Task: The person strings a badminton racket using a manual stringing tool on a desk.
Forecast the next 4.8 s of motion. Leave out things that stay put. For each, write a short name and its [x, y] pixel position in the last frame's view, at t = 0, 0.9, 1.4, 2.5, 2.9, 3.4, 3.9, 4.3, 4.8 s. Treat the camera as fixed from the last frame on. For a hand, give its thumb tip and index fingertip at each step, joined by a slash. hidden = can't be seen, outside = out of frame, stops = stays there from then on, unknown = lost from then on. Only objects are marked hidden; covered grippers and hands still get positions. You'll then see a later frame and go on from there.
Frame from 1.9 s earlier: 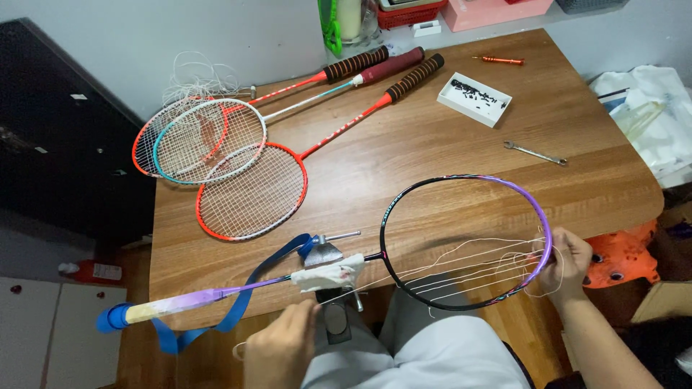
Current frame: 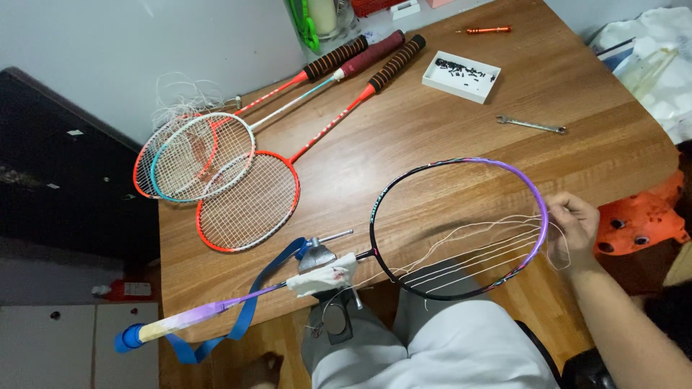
left hand: [284, 380]/[281, 369] [375, 290]/[367, 293] [364, 289]/[355, 288] [335, 293]/[329, 291] [331, 301]/[325, 301] [329, 302]/[323, 303] [315, 312]/[312, 309] [257, 338]/[252, 335] unknown
right hand: [556, 206]/[546, 212] [556, 209]/[543, 222] [555, 211]/[545, 226] [555, 212]/[546, 229] [559, 213]/[551, 226] [558, 213]/[554, 231] [557, 210]/[553, 231] [553, 212]/[546, 228] [553, 207]/[546, 221]

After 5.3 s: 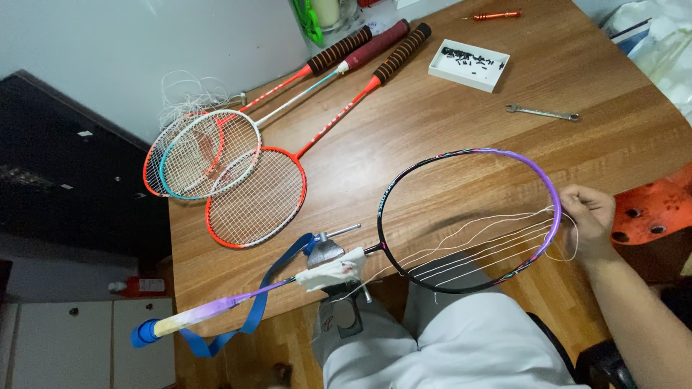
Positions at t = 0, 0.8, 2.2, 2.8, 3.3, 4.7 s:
white racket string: [437, 249] [437, 250] [436, 250] [443, 258] [438, 261] [420, 261]
right hand: [565, 198]/[557, 211] [564, 199]/[557, 214] [576, 187]/[566, 200] [572, 169]/[562, 175] [525, 163]/[515, 176] [523, 164]/[516, 174]

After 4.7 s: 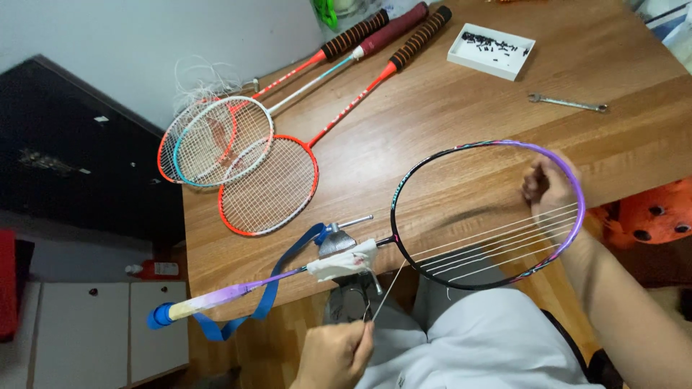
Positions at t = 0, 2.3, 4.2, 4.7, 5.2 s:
white racket string: [432, 251] [428, 262] [431, 268] stops
right hand: [545, 155]/[536, 165] [423, 301]/[394, 297] [423, 369]/[410, 370] [505, 374]/[501, 365] [425, 374]/[396, 333]

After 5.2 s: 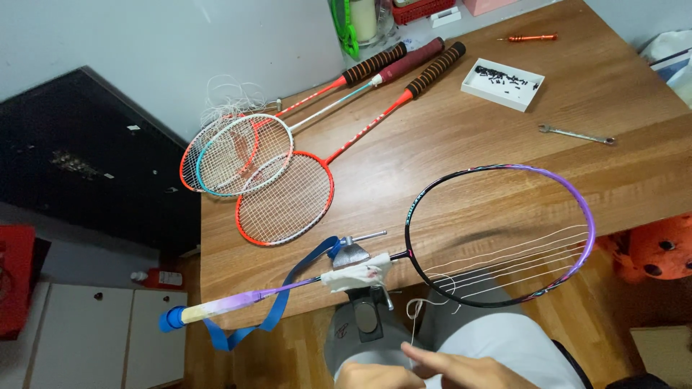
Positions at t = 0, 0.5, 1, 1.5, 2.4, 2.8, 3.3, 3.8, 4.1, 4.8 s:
white racket string: [443, 290] [446, 289] [448, 287] [451, 284] [455, 290] [460, 294] [460, 301] [461, 296] [459, 292] [461, 300]
left hand: [419, 379]/[413, 385] [389, 370]/[380, 373] [341, 376]/[348, 376] [378, 380]/[389, 381] [415, 381]/[413, 384] [404, 382]/[407, 383] outside/[420, 387] outside/[426, 382] outside/[427, 384] outside/[429, 387]
right hand: outside/[409, 348] [486, 326]/[477, 329] outside [497, 375]/[458, 353] [466, 381]/[450, 376] outside outside outside/[466, 387] outside outside

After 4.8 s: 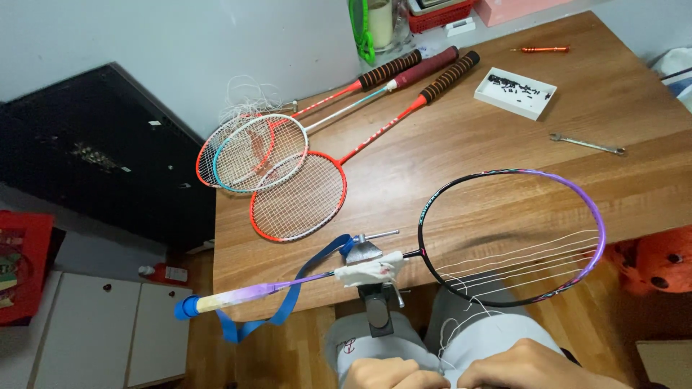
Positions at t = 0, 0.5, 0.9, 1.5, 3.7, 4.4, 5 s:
white racket string: [466, 297] [478, 293] [485, 281] [459, 290] hidden [486, 295] [461, 278]
left hand: outside/[433, 380] outside outside outside/[434, 383] unknown
right hand: outside [517, 356]/[513, 360] [537, 377]/[512, 374] outside/[438, 355] [488, 341]/[474, 320] [534, 279]/[525, 281] [479, 367]/[444, 311]

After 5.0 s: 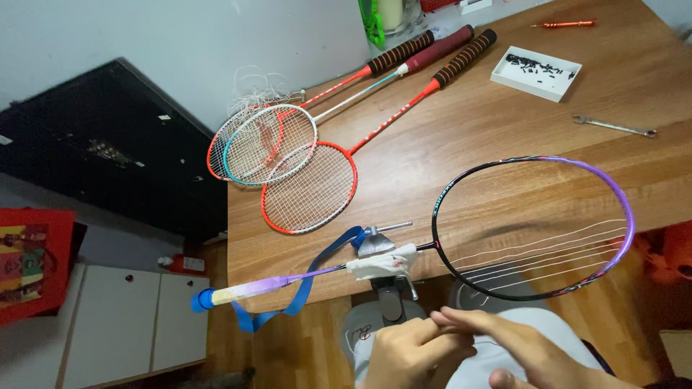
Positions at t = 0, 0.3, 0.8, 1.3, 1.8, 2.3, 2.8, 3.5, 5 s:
white racket string: [476, 276] [474, 277] [492, 288] [478, 282] [473, 285] [468, 294] [480, 290] [475, 283] [473, 280]
left hand: [475, 353]/[468, 342] [465, 348]/[454, 338] [429, 339]/[418, 340] [449, 383]/[442, 372] outside/[460, 382] [433, 370]/[415, 362] [387, 362]/[374, 354] outside [466, 374]/[455, 362]
right hand: [495, 370]/[457, 309] [481, 360]/[450, 295] [561, 289]/[550, 291] [534, 382]/[516, 363] outside/[459, 358] [525, 342]/[522, 345] outside [553, 329]/[536, 307] [472, 387]/[441, 320]

